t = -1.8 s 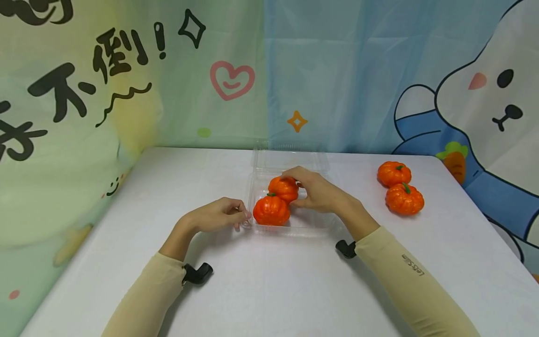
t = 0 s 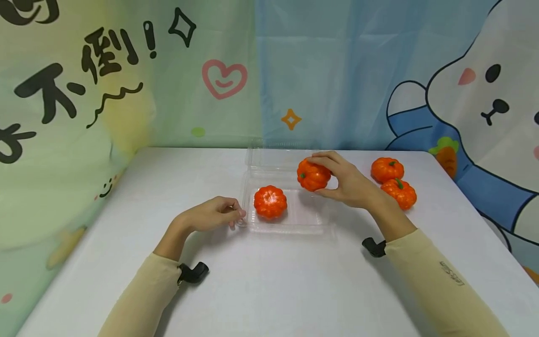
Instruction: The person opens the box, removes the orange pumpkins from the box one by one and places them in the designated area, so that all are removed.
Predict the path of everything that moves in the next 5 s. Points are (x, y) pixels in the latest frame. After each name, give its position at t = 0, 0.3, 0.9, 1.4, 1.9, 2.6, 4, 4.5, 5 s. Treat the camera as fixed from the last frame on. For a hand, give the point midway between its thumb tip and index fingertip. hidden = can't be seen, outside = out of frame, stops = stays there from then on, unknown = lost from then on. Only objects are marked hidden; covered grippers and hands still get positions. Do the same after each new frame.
orange toy pumpkin: (313, 174) (325, 178) (350, 185) (369, 198) (384, 211) (399, 223) (409, 227) stops
right hand: (317, 177) (329, 180) (354, 187) (376, 200) (392, 213) (407, 223) (394, 205) (366, 193) (335, 186)

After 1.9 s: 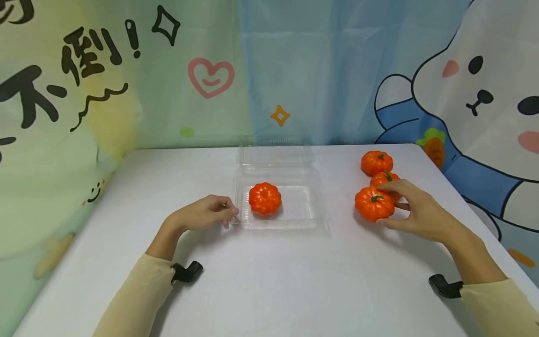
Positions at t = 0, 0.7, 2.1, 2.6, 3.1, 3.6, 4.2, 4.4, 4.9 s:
orange toy pumpkin: (374, 204) (389, 215) (399, 219) stops
right hand: (382, 206) (397, 216) (384, 198) (356, 187) (326, 181) (310, 179) (287, 182) (279, 185) (268, 192)

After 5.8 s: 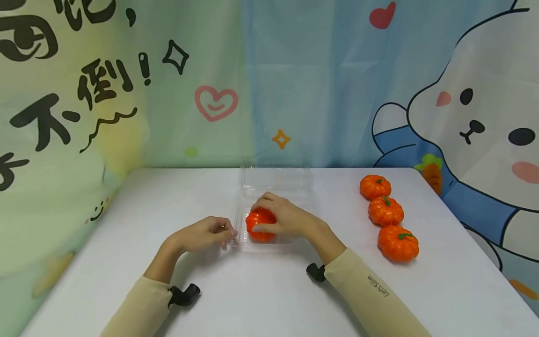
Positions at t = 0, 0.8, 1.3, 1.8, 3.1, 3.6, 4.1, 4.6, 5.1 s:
orange toy pumpkin: (261, 225) (275, 227) (279, 224) (298, 219) (356, 226) (376, 235) (392, 246) (407, 260) (415, 275)
right hand: (260, 220) (273, 224) (281, 219) (301, 219) (360, 229) (380, 238) (392, 250) (408, 262) (417, 277)

